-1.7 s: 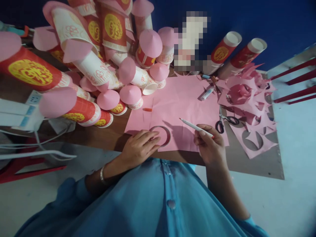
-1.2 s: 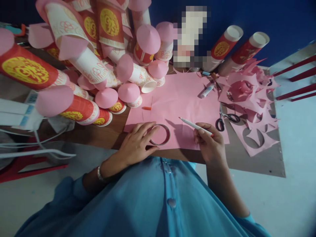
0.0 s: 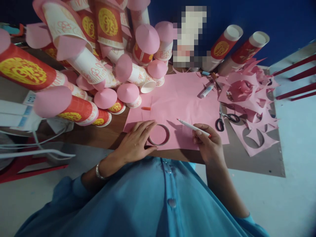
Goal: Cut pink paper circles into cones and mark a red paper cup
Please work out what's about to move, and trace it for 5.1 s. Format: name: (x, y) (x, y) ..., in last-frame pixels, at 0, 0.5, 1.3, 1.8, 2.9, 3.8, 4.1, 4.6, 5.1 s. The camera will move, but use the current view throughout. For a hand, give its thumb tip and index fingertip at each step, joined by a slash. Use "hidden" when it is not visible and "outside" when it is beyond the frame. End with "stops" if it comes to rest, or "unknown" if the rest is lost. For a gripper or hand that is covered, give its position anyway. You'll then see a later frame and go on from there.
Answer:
white marker pen: (194, 128) (194, 128) (157, 115) (144, 118) (179, 122) (182, 152) (179, 155) (175, 158) (172, 158)
left hand: (155, 145)/(158, 123) (169, 157)/(175, 139) (171, 159)/(174, 139) (171, 160)/(174, 139) (169, 159)/(172, 139) (165, 156)/(171, 137) (166, 156)/(171, 137) (165, 156)/(170, 137) (163, 154)/(170, 137)
right hand: (196, 130)/(195, 127) (196, 130)/(196, 128) (150, 110)/(160, 113) (135, 117)/(147, 118) (177, 118)/(179, 122) (178, 151)/(176, 151) (175, 156)/(174, 155) (172, 158)/(170, 158) (169, 159)/(167, 158)

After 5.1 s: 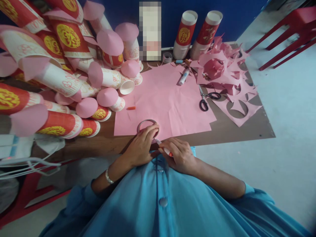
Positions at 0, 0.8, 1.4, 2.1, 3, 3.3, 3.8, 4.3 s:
white marker pen: (163, 147) (193, 142) (149, 112) (148, 115) (123, 128) (122, 147) (142, 151) (139, 151)
left hand: (157, 148)/(160, 129) (162, 151)/(160, 129) (160, 152)/(158, 132) (155, 146)/(159, 134) (125, 126)/(130, 123) (127, 144)/(125, 145) (146, 150)/(147, 149) (143, 150)/(144, 149)
right hand: (161, 149)/(159, 149) (190, 150)/(184, 147) (156, 137)/(142, 118) (155, 134)/(141, 119) (156, 135)/(140, 113) (154, 136)/(139, 121) stops

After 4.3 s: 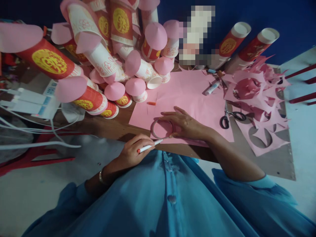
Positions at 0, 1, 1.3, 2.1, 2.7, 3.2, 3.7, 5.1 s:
white marker pen: (150, 145) (136, 137) (135, 135) (133, 130) (134, 142) (117, 137) (123, 133) (211, 88)
left hand: (153, 146)/(155, 145) (144, 135)/(143, 135) (144, 134)/(143, 134) (145, 129)/(144, 128) (144, 140)/(145, 139) (132, 132)/(132, 132) (136, 128)/(136, 128) (145, 105)/(151, 102)
right hand: (167, 135)/(156, 119) (169, 135)/(156, 118) (169, 135)/(157, 119) (168, 135)/(157, 118) (169, 136)/(158, 119) (168, 136)/(157, 119) (168, 136)/(157, 117) (196, 89)/(191, 89)

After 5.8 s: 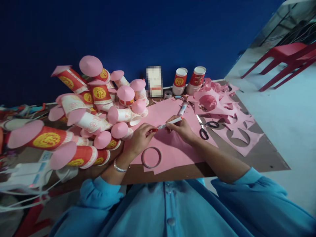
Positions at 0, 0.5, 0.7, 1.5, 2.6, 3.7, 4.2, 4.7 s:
white marker pen: (170, 123) (162, 127) (158, 127) (155, 132) (195, 118) stops
tape roll ring: (151, 157) (151, 157) (151, 157) (151, 157) (151, 157) (151, 158) (197, 120) (198, 110)
red marker cap: (154, 130) (153, 131) (150, 131) (149, 133) (190, 110) stops
left hand: (155, 131)/(156, 130) (153, 133)/(154, 132) (152, 132)/(152, 131) (153, 133)/(151, 128) (151, 133)/(155, 132) (141, 147)/(141, 143) (144, 144)/(140, 139) (147, 141)/(141, 135)
right hand: (165, 124)/(167, 125) (160, 132)/(161, 127) (164, 126)/(165, 123) (163, 131)/(161, 130) (165, 156)/(163, 153) (160, 163)/(160, 162) (200, 129)/(197, 129) (204, 116)/(201, 119)

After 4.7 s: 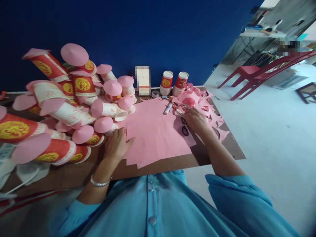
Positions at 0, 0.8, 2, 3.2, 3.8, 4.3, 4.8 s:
black-handled scissors: (184, 125) (184, 125) (185, 126) (222, 130) (176, 153) (184, 169) (201, 165)
pink paper sheet: (156, 137) (156, 137) (156, 137) (155, 135) (155, 139) (162, 151) (183, 134)
left hand: (132, 137)/(127, 132) (129, 144)/(125, 138) (131, 167)/(133, 165) (135, 151)/(136, 152) (136, 158)/(131, 156) (128, 138)/(138, 148) (139, 125)/(141, 131)
right hand: (185, 116)/(183, 118) (184, 137)/(181, 132) (188, 130)/(187, 125) (220, 134)/(221, 126) (182, 151)/(175, 149) (181, 166)/(174, 173) (195, 150)/(180, 172)

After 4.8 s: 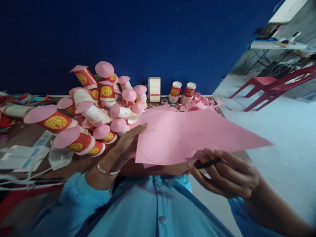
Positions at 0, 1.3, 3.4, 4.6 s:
black-handled scissors: (202, 163) (185, 159) (179, 160) (178, 161)
pink paper sheet: (188, 136) (164, 128) stops
left hand: (150, 125)/(150, 131) (162, 140)/(158, 139) (170, 151)/(164, 153) (169, 149)/(164, 151)
right hand: (199, 153)/(183, 168) (186, 163)/(177, 159) (178, 162)/(174, 167) (177, 162)/(171, 164)

